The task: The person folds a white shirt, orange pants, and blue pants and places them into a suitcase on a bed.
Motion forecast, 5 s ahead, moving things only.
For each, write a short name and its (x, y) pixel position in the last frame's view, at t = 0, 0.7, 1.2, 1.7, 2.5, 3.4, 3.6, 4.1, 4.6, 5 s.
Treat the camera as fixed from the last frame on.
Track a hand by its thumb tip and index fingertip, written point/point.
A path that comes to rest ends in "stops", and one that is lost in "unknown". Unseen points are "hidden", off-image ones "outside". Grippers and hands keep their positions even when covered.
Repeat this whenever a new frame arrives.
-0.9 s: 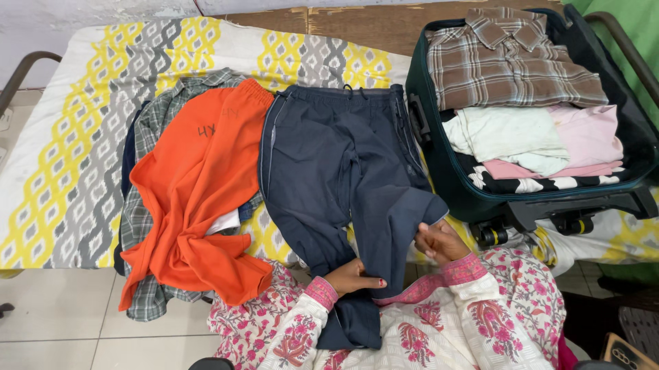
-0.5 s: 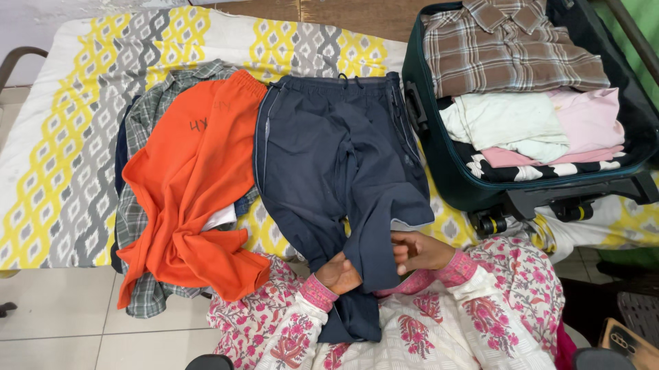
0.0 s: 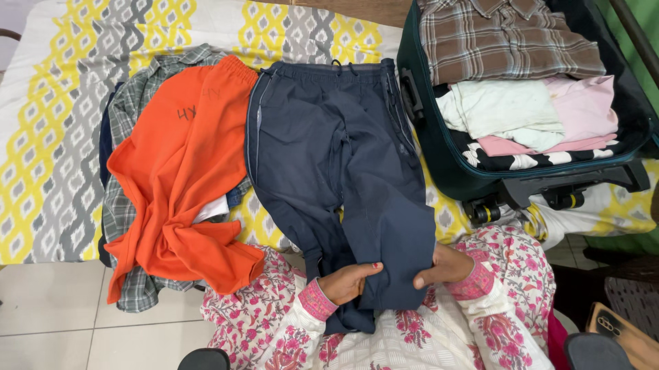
navy blue track pants: (341, 175) (344, 184) (344, 187) (340, 186) (346, 188) (343, 178) (342, 181) (339, 181) (339, 186) (335, 187)
left hand: (378, 264)/(395, 272) (379, 298)/(367, 310) (308, 227)/(283, 224) (325, 241)/(286, 239) (291, 241)/(293, 240) (296, 215)/(261, 204) (300, 220)/(276, 216) (311, 220)/(303, 205) (338, 241)/(340, 231) (311, 224)/(292, 222)
right hand: (418, 283)/(395, 247) (429, 256)/(432, 238) (397, 229)/(408, 204) (339, 259)/(328, 248) (348, 255)/(333, 246) (415, 195)/(436, 176) (408, 203)/(432, 193) (387, 203)/(390, 200) (361, 231)/(351, 221) (376, 222)/(393, 224)

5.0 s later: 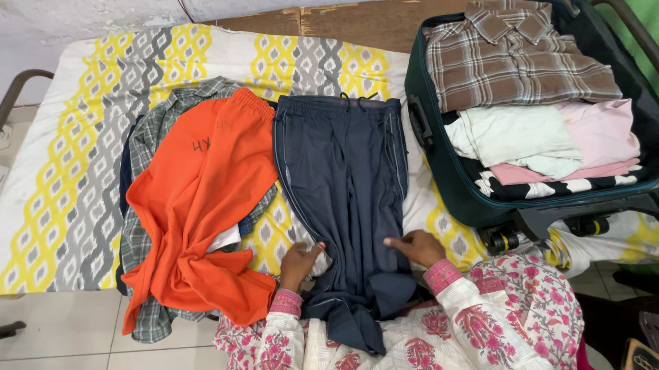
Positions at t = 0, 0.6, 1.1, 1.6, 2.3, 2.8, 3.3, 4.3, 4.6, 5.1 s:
navy blue track pants: (348, 210) (352, 206) (351, 209) (351, 211) (356, 210) (378, 204) (310, 210) (215, 190) (202, 191) (191, 205)
left hand: (324, 247)/(306, 244) (356, 252)/(343, 245) (357, 256)/(340, 251) (381, 282)/(383, 269) (382, 260)/(391, 262) (408, 230)/(419, 230) (298, 297)/(319, 269) (217, 240)/(183, 218) (212, 235)/(162, 222) (190, 272)/(186, 222)
right hand: (390, 245)/(407, 247) (372, 242)/(375, 218) (384, 221)/(397, 213) (372, 183)/(387, 181) (384, 166)/(362, 174) (377, 150)/(358, 153) (303, 120)/(294, 121) (246, 190)/(257, 161) (235, 276)/(238, 236) (204, 351)/(202, 318)

